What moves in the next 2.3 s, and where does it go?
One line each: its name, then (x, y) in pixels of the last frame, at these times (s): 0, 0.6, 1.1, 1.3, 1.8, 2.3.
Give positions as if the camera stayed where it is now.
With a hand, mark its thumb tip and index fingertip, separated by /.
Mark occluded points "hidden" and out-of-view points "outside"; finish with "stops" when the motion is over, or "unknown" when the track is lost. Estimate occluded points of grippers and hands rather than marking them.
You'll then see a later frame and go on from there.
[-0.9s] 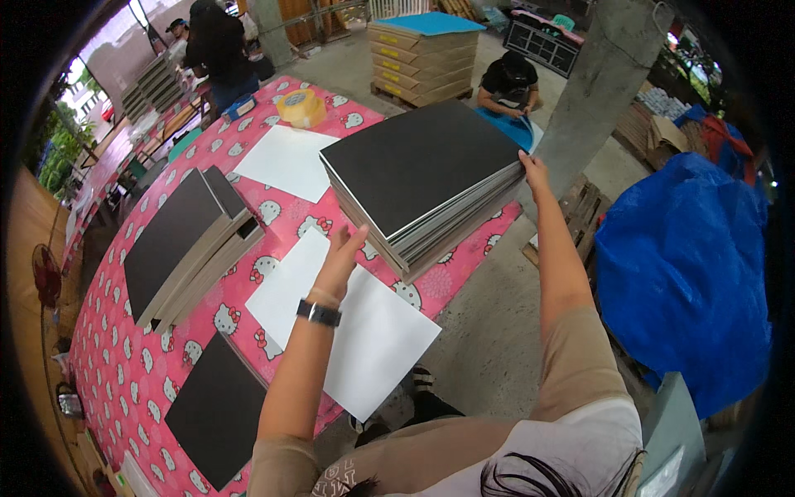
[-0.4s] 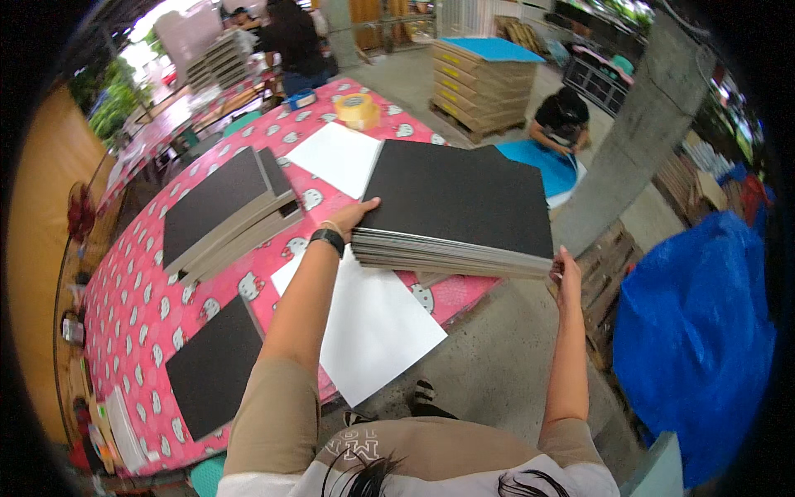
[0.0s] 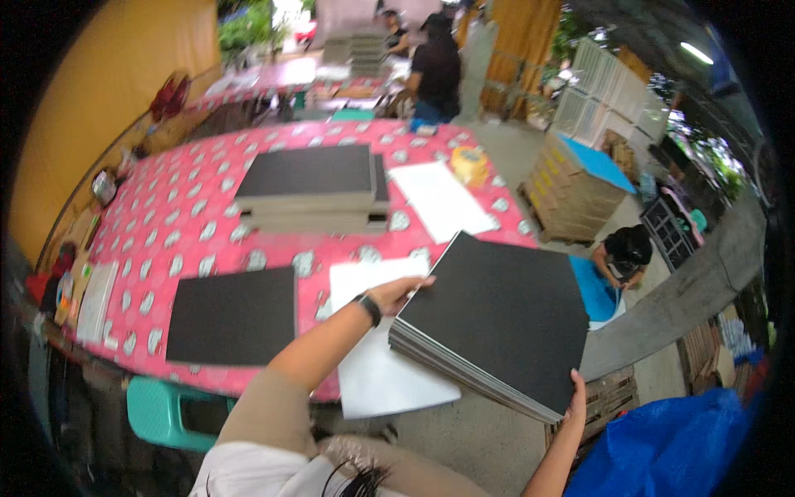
stack of black-faced cardboard sheets: (494, 323) (302, 304) (196, 298) (196, 295) (194, 277) (206, 278)
left hand: (433, 278)/(442, 282) (234, 326)/(238, 298) (151, 326)/(149, 301) (147, 321)/(145, 298) (130, 298)/(140, 285) (146, 260)/(124, 231)
right hand: (574, 370)/(563, 364) (461, 360)/(476, 333) (273, 326)/(283, 284) (273, 325)/(284, 287) (264, 307)/(285, 264) (271, 311)/(289, 277)

